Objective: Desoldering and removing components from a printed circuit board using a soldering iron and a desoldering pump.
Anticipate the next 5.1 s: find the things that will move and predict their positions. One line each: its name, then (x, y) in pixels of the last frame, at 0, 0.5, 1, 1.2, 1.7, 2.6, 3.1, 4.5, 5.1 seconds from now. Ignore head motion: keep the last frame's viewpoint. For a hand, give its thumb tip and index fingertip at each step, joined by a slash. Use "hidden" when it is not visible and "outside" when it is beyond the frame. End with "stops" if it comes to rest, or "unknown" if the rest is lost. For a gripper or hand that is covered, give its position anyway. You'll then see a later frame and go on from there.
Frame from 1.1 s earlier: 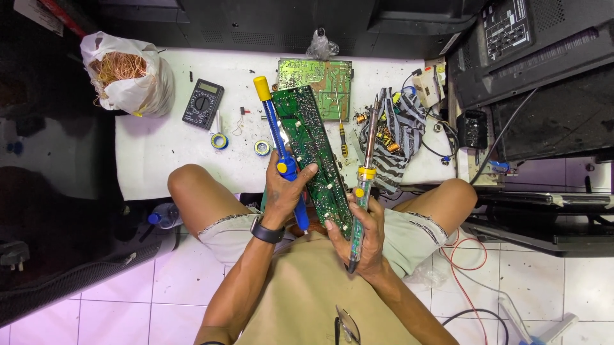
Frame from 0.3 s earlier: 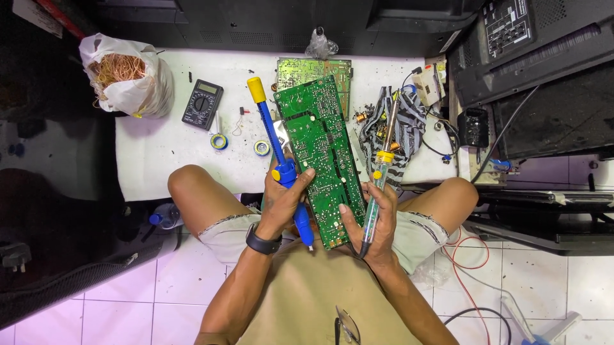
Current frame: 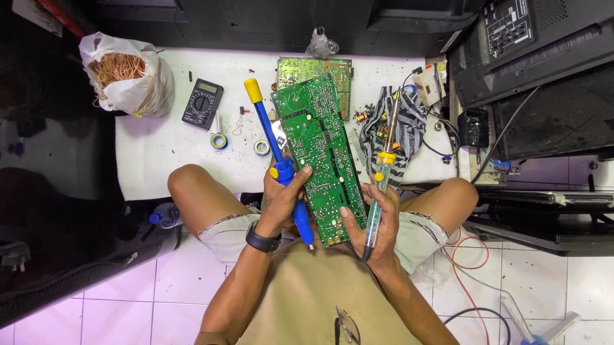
long green circuit board: (319, 156) (317, 161) (320, 152) (320, 144) stops
blue and yellow desoldering pump: (280, 164) (280, 166) (285, 161) (295, 155) (294, 165) (313, 227) (316, 229) (317, 180) (280, 139)
soldering iron with yellow collar: (384, 170) (376, 164) (377, 153) (364, 142) (368, 143) (365, 183) (368, 194) (414, 154) (340, 182)
left hand: (310, 168)/(296, 170) (313, 170)/(297, 172) (309, 158)/(297, 160) (313, 152)/(305, 149) (309, 171)/(300, 162) (308, 226)/(314, 218) (315, 218)/(318, 216) (329, 199)/(318, 179) (298, 144)/(284, 126)
right hand: (345, 209)/(372, 187) (345, 203)/(367, 180) (346, 187)/(366, 165) (342, 170)/(354, 150) (353, 171)/(360, 155) (390, 221)/(375, 197) (392, 243)/(382, 220) (413, 185)/(410, 169) (341, 203)/(342, 184)

